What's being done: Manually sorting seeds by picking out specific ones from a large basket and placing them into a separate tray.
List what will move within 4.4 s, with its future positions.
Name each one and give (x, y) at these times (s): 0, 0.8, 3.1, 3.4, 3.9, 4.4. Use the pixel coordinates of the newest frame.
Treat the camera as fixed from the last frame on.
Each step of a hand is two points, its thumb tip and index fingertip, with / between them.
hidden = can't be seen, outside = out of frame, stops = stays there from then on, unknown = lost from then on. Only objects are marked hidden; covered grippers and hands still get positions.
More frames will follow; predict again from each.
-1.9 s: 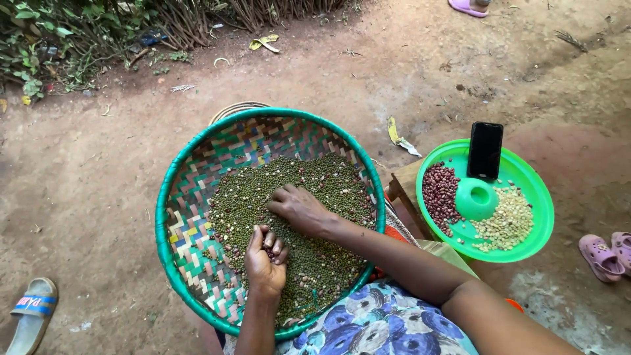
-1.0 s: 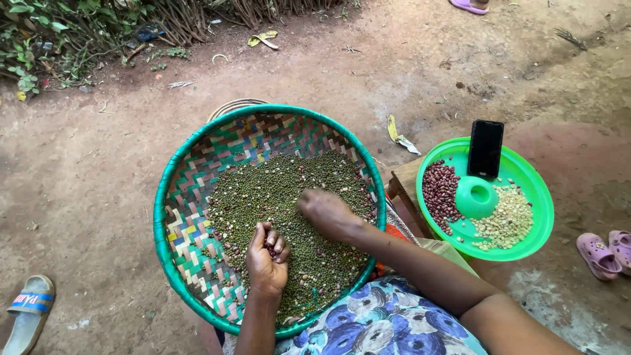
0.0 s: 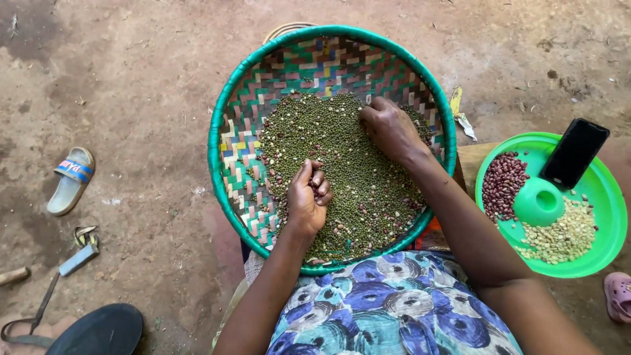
woven basket with green rim: (332, 150) (332, 150) (351, 201) (354, 196) (351, 191) (333, 166)
handful of dark red beans: (314, 188) (315, 188) hidden hidden hidden (323, 132)
left hand: (307, 160)/(317, 165) (309, 160)/(319, 165) (383, 321)/(386, 317) (229, 253)/(234, 234) (208, 264)/(218, 245) (313, 105)/(326, 102)
right hand: (365, 120)/(366, 120) (368, 129)/(371, 129) (459, 189)/(469, 137) (456, 176)/(463, 127) (449, 171)/(453, 111) (417, 132)/(403, 122)

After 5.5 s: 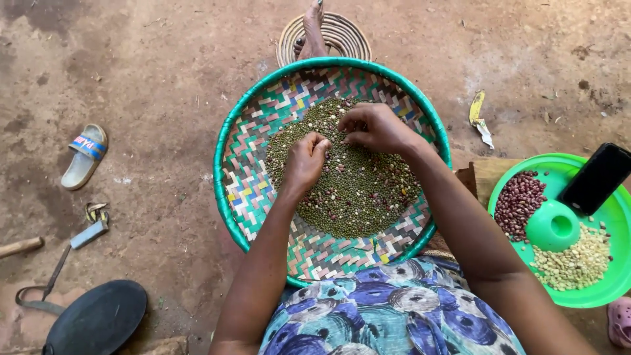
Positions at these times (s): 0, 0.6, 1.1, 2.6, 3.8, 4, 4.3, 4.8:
left hand: (323, 143)/(328, 147) (339, 150)/(335, 147) (324, 134)/(329, 137) (302, 138)/(299, 133) (302, 127)/(304, 129) (314, 143)/(311, 137) (312, 135)/(307, 139) (295, 131)/(295, 131)
right hand: (345, 140)/(341, 129) (341, 150)/(340, 145) (340, 124)/(338, 122) (327, 137)/(323, 131) (323, 134)/(324, 129) (326, 138)/(328, 134) (328, 126)/(319, 128) (319, 134)/(318, 131)

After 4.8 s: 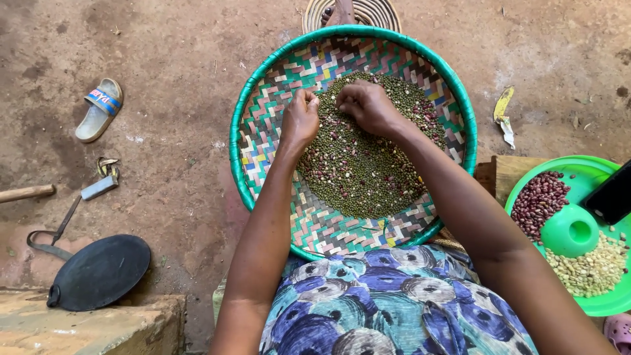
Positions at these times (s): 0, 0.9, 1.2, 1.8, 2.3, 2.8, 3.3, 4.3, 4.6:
left hand: (315, 102)/(315, 102) (317, 106)/(317, 102) (327, 122)/(320, 117) (332, 123)/(328, 118) (317, 103)/(318, 104) (337, 140)/(331, 133) (310, 87)/(328, 98) (297, 76)/(313, 87) (300, 82)/(316, 92)
right hand: (340, 108)/(339, 105) (330, 118)/(328, 112) (334, 116)/(338, 112) (338, 116)/(341, 110) (345, 130)/(346, 121) (346, 111)/(345, 104) (361, 75)/(358, 66) (346, 207)/(321, 191) (312, 155)/(313, 139)

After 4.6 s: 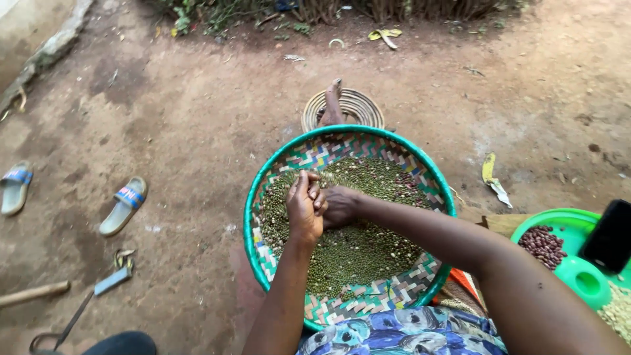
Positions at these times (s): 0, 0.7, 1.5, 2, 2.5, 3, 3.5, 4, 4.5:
handful of dark red beans: (314, 198) (307, 191) (308, 196) (305, 186) (300, 185) hidden hidden hidden hidden
left hand: (301, 171)/(315, 177) (294, 164)/(308, 170) (301, 172)/(310, 169) (299, 160)/(310, 160) (297, 162)/(305, 167) (303, 173)/(307, 177) (313, 192)/(312, 185) (315, 194)/(316, 184) (313, 173)/(315, 174)
right hand: (317, 229)/(318, 215) (324, 271)/(315, 241) (314, 266)/(333, 250) (361, 193)/(355, 197) (332, 180)/(331, 175) (325, 170)/(325, 168) (319, 167)/(321, 165) (335, 156)/(335, 154) (330, 162)/(326, 158)

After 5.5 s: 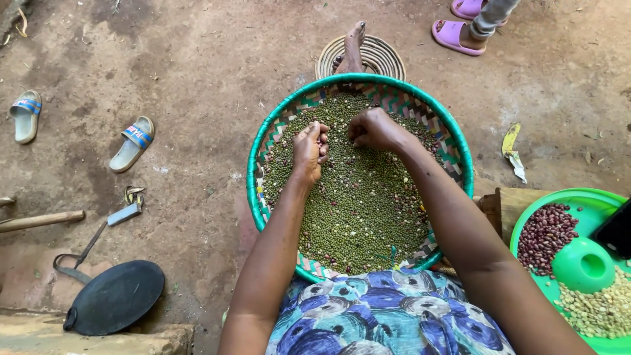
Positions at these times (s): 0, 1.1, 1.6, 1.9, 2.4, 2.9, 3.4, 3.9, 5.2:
left hand: (315, 121)/(326, 128) (323, 123)/(332, 131) (317, 123)/(326, 126) (317, 123)/(327, 126) (319, 123)/(327, 126) (307, 121)/(316, 122) stops
right hand: (353, 149)/(352, 140) (350, 120)/(349, 113) (339, 131)/(336, 129) (364, 108)/(353, 103) (355, 130)/(358, 123) (350, 134)/(357, 127) (353, 145)/(358, 139) (329, 133)/(333, 129) (339, 135)/(339, 132)

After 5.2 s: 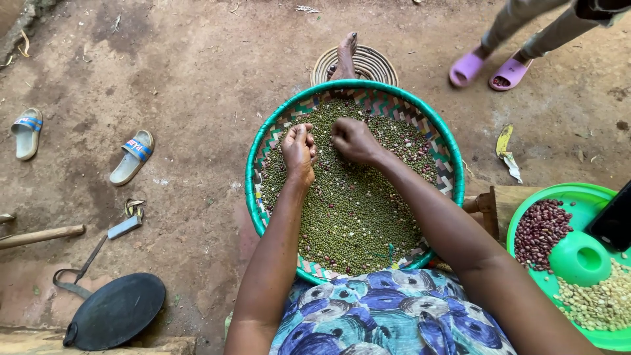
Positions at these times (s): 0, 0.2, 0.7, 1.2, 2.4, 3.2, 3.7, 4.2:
handful of dark red beans: (308, 147) (309, 146) (309, 146) (310, 147) (309, 147) (310, 148) (322, 157) (304, 147)
left hand: (301, 125)/(309, 127) (302, 125)/(309, 127) (302, 124)/(311, 126) (302, 124)/(310, 126) (303, 124)/(311, 126) (305, 124)/(313, 127) (315, 130)/(320, 139) (288, 119)/(301, 138)
right hand: (334, 139)/(334, 137) (359, 112)/(351, 108) (355, 116)/(347, 108) (353, 119)/(351, 115) (358, 115)/(348, 109) (323, 136)/(327, 135) (324, 125)/(311, 123) (324, 152)/(328, 144)

